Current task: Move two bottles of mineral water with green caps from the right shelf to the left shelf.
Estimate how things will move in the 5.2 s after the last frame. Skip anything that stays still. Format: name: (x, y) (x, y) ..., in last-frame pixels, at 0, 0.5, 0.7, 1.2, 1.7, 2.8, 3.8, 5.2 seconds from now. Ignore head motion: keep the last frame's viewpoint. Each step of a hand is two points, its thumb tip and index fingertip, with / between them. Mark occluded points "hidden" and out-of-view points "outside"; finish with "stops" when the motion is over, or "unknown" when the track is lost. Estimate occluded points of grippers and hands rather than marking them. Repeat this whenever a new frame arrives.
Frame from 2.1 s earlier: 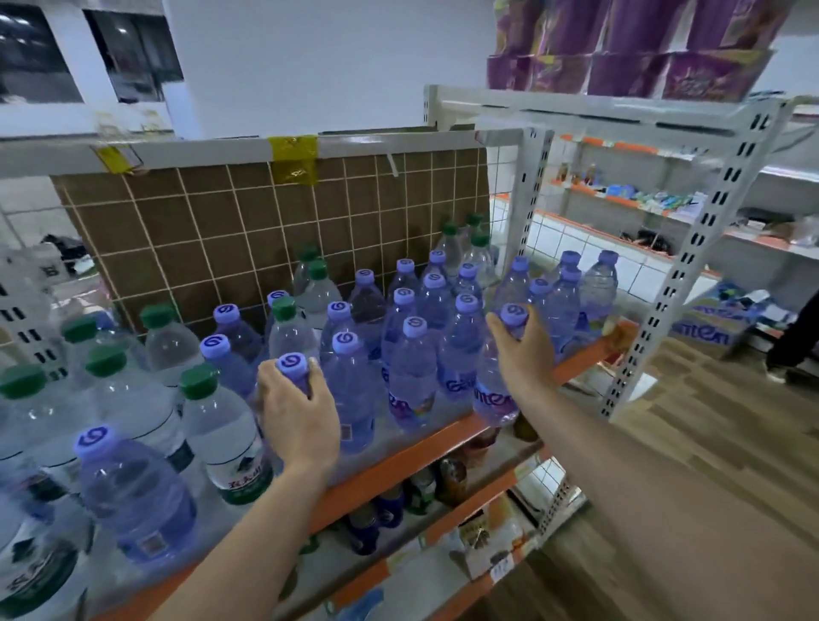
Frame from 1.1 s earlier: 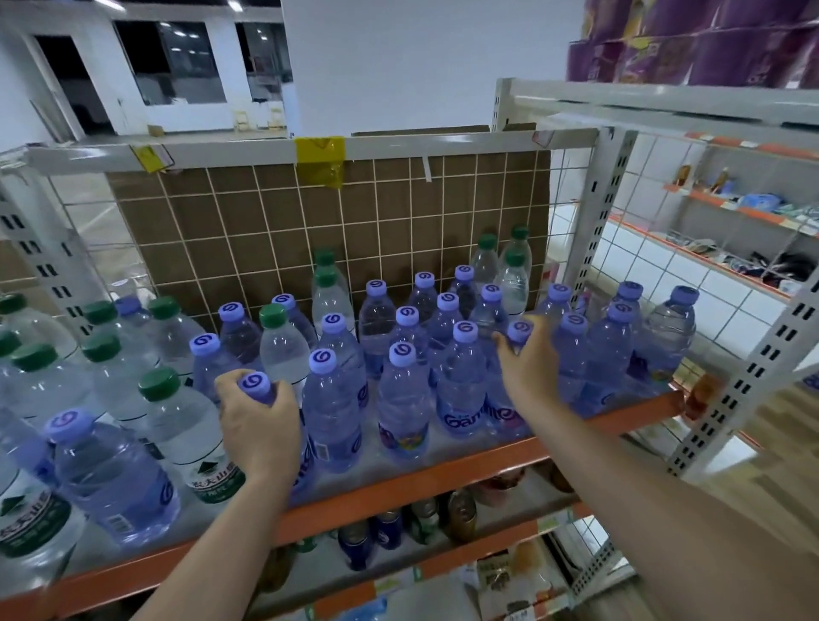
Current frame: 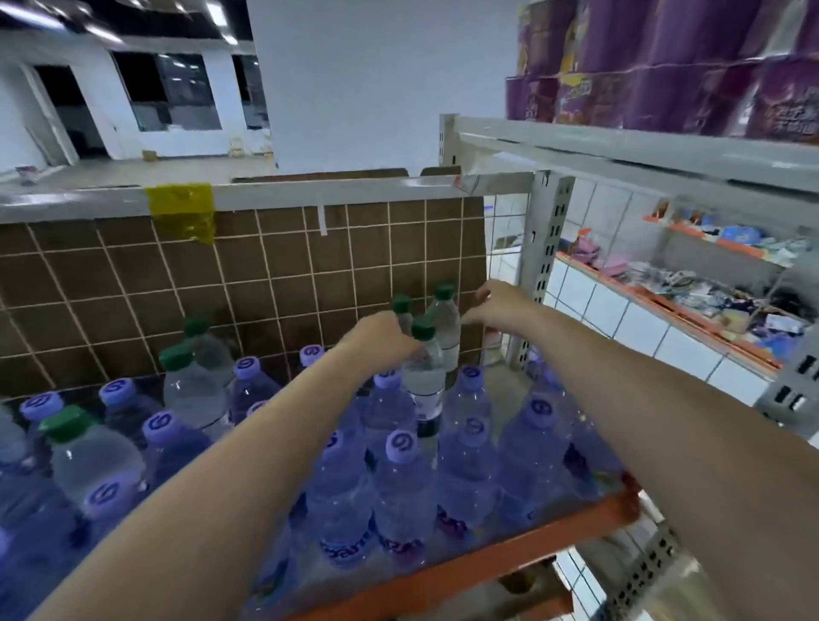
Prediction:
green-capped water bottle: (424, 374) (424, 374) (428, 371) (430, 342) (355, 275) hidden hidden outside
green-capped water bottle: (443, 330) (443, 330) (449, 329) (458, 307) (437, 250) outside hidden outside
left hand: (431, 350)/(410, 352) (447, 362)/(426, 351) (446, 371)/(438, 355) (450, 329)/(432, 321) (376, 220)/(358, 209) unknown
right hand: (457, 318)/(473, 297) (427, 348)/(441, 325) (427, 350)/(437, 328) (433, 315)/(452, 276) (409, 230)/(452, 175) outside unknown

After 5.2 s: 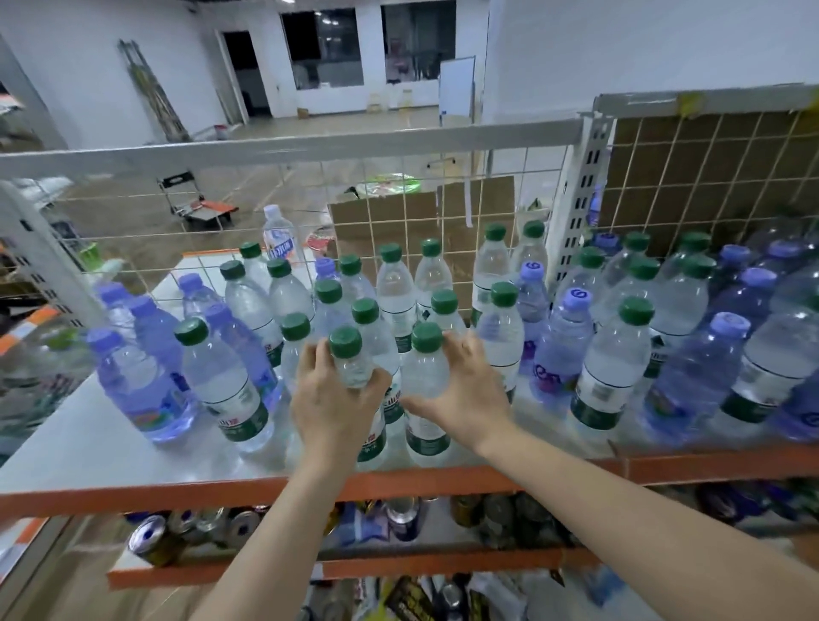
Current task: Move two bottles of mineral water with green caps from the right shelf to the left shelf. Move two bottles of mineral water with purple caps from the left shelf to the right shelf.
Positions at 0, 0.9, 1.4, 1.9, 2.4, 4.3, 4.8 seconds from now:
green-capped water bottle: (357, 397) (352, 400) (323, 399) stops
green-capped water bottle: (426, 392) (421, 390) (372, 405) stops
purple-capped water bottle with colorful label: (138, 384) (138, 384) (138, 384) (138, 384) (134, 380) (76, 314) (280, 308)
purple-capped water bottle with colorful label: (246, 355) (246, 355) (246, 355) (246, 355) (246, 355) (226, 229) (336, 187)
left hand: (379, 366)/(345, 351) (379, 369)/(316, 355) (281, 344)/(268, 329) (117, 362)/(94, 354) (136, 379)/(93, 365) (87, 301)/(21, 293) unknown
right hand: (398, 395)/(426, 339) (388, 395)/(435, 346) (348, 343)/(379, 310) (166, 368)/(191, 350) (221, 307)/(248, 297) (154, 190)/(205, 179) (259, 70)/(346, 111)

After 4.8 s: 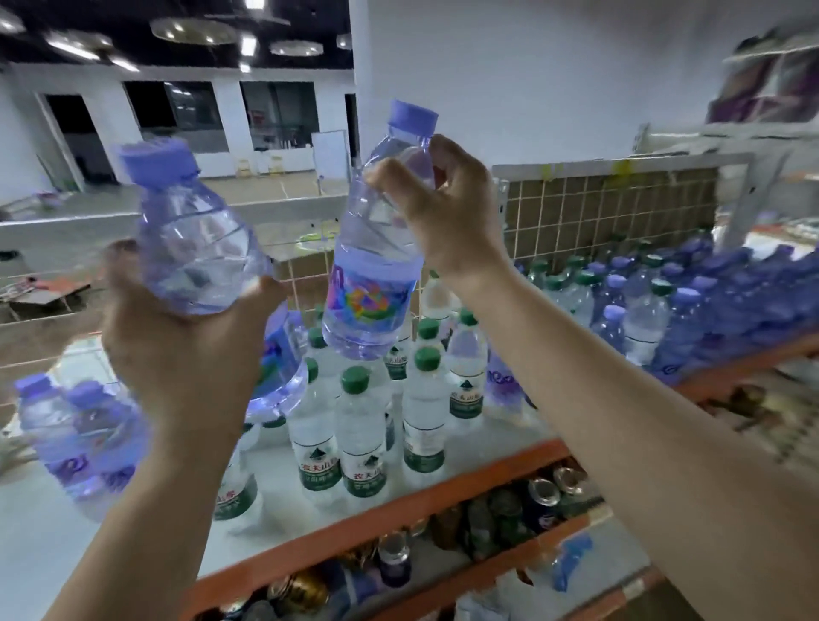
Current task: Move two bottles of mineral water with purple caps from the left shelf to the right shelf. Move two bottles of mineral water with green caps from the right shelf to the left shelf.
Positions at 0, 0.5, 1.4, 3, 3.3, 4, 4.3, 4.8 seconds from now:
purple-capped water bottle with colorful label: (319, 347) (577, 294) (808, 239) (750, 251) (741, 261) (747, 259) hidden hidden
purple-capped water bottle with colorful label: (380, 237) (661, 297) outside (750, 267) (751, 267) hidden hidden hidden
right hand: (363, 157)/(394, 182) (689, 235)/(681, 247) outside (756, 250)/(758, 247) (763, 252)/(758, 245) (714, 222)/(717, 225) (711, 227)/(706, 230) (690, 259)/(692, 257)

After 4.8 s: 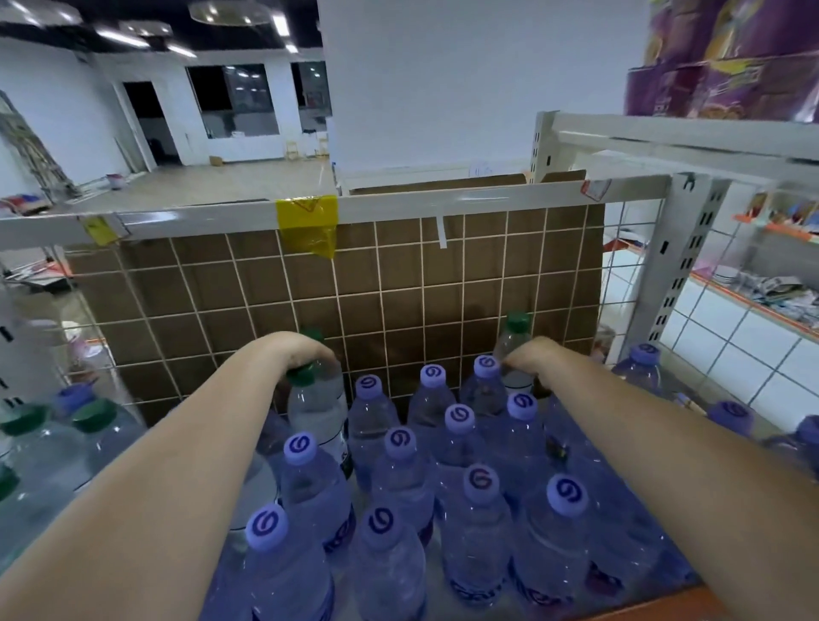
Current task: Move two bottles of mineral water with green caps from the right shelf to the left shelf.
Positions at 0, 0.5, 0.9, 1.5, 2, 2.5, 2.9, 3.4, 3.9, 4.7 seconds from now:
green-capped water bottle: (320, 374) (324, 373) (309, 342) (189, 273) outside outside hidden hidden hidden outside
green-capped water bottle: (514, 359) (511, 358) (511, 314) (377, 234) (212, 326) outside outside outside outside outside
left hand: (340, 361)/(315, 363) (339, 367)/(312, 369) (327, 304)/(289, 307) (179, 179)/(178, 185) outside unknown
right hand: (490, 377)/(514, 367) (494, 367)/(513, 359) (483, 312)/(524, 280) (334, 223)/(389, 192) (124, 315)/(211, 272) outside outside unknown

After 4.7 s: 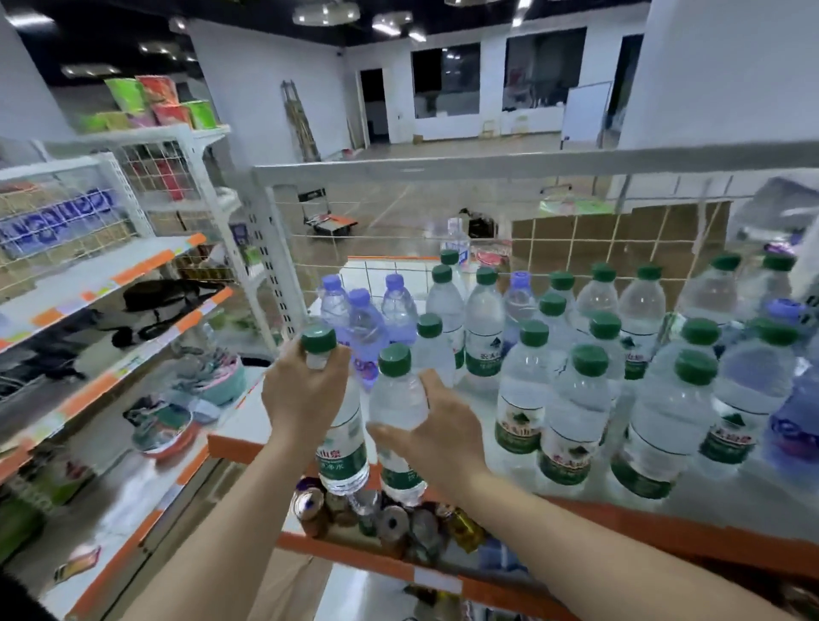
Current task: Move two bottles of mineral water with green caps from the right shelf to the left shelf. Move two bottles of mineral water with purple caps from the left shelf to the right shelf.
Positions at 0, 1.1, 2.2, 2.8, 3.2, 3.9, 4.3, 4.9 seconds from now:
green-capped water bottle: (335, 412) (296, 375) (282, 374) (282, 374) (282, 374) (282, 374) (282, 374) hidden
green-capped water bottle: (401, 425) (342, 374) (333, 371) (333, 371) (333, 371) (333, 371) (333, 371) hidden
purple-capped water bottle: (337, 311) (337, 311) (337, 311) (335, 320) (339, 324) (255, 202) (350, 235) (681, 351)
purple-capped water bottle: (367, 335) (367, 335) (367, 335) (369, 324) (367, 327) (345, 252) (366, 235) outside
left hand: (341, 348)/(333, 363) (290, 323)/(290, 323) (265, 260)/(276, 280) (335, 331)/(342, 305) (341, 340)/(348, 313) (273, 208)/(265, 177) unknown
right hand: (365, 422)/(405, 386) (309, 365)/(346, 348) (360, 329)/(382, 311) (352, 336)/(379, 320) (355, 333)/(371, 330) (318, 245)/(369, 226) (333, 236)/(388, 203) (763, 431)/outside

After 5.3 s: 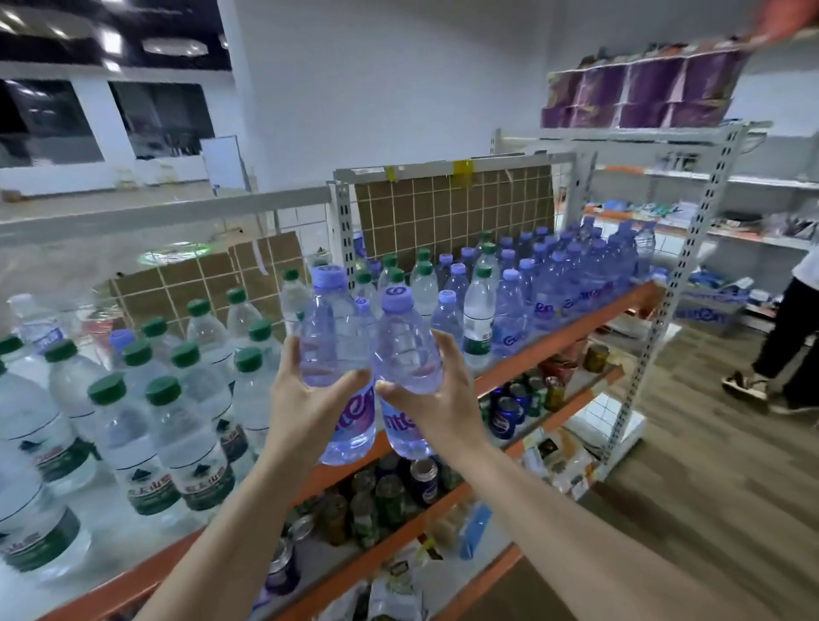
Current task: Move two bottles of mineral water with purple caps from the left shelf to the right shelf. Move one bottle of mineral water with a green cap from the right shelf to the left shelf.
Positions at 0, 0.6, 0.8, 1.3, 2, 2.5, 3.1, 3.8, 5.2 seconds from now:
purple-capped water bottle: (339, 368) (478, 315) (502, 308) (544, 301) (539, 309) (535, 309) (511, 314) (494, 323) (489, 320)
purple-capped water bottle: (408, 371) (522, 319) (541, 308) (573, 287) (556, 289) (549, 287) (551, 288) (562, 276) (562, 276)
green-capped water bottle: (479, 314) (479, 314) (479, 314) (479, 314) (479, 314) (479, 314) (479, 314) (479, 314) (492, 248)
left hand: (372, 370)/(319, 337) (508, 316)/(483, 297) (533, 307)/(507, 292) (575, 298)/(538, 291) (562, 309)/(533, 297) (554, 311)/(532, 294) (532, 313)/(502, 298) (516, 323)/(486, 312) (508, 317)/(470, 312)
right hand: (373, 380)/(417, 327) (497, 326)/(521, 297) (518, 320)/(541, 291) (554, 294)/(566, 279) (539, 298)/(548, 281) (531, 296)/(545, 280) (531, 298)/(551, 277) (499, 280)/(497, 271) (490, 230)/(485, 226)

